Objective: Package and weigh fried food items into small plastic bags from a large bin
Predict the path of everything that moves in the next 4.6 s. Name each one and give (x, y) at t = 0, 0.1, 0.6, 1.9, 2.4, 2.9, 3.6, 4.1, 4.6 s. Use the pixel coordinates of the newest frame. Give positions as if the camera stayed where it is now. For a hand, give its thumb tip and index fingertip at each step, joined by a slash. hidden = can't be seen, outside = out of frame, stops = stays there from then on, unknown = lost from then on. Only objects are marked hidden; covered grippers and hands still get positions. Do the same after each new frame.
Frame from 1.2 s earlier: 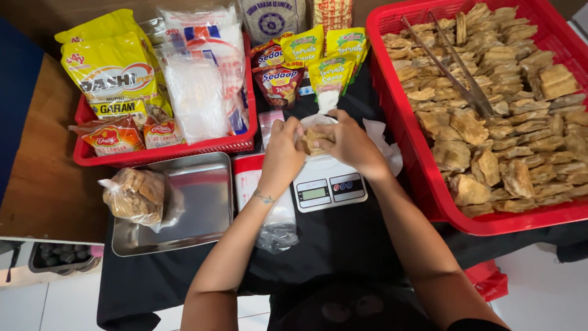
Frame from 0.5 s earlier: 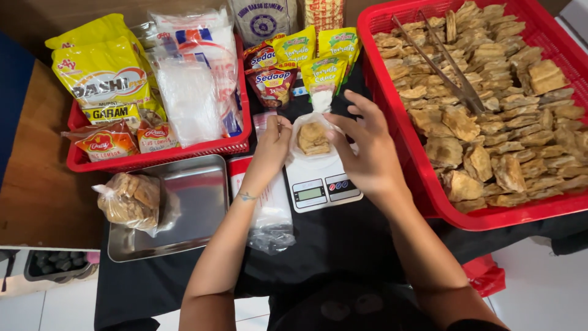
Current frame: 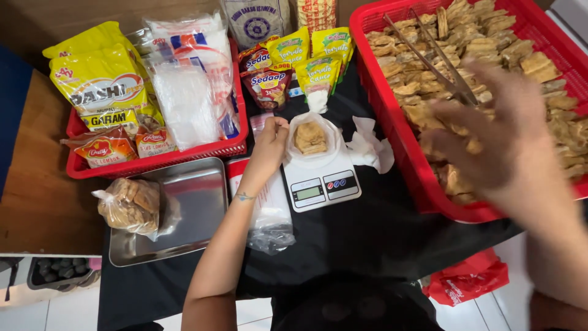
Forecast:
flat golden fried food piece: (454, 116) (454, 116) (454, 116) (454, 116) (454, 116) (454, 116) (458, 108) (463, 105) (465, 105)
right hand: (427, 134)/(436, 105) (449, 129)/(459, 92) (453, 140)/(467, 113) (456, 140)/(464, 117) (460, 139)/(460, 117) (464, 133)/(458, 115) (473, 114)/(467, 104) (468, 119)/(479, 99) (471, 114)/(485, 98)

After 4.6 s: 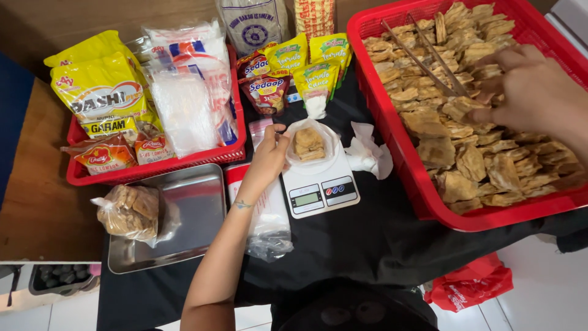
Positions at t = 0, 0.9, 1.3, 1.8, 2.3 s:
flat golden fried food piece: (463, 109) (463, 91) (452, 94) (482, 61) (420, 118)
right hand: (470, 119)/(483, 102) (474, 97)/(490, 80) (462, 93)/(469, 92) (494, 79)/(514, 90) (433, 137)/(439, 147)

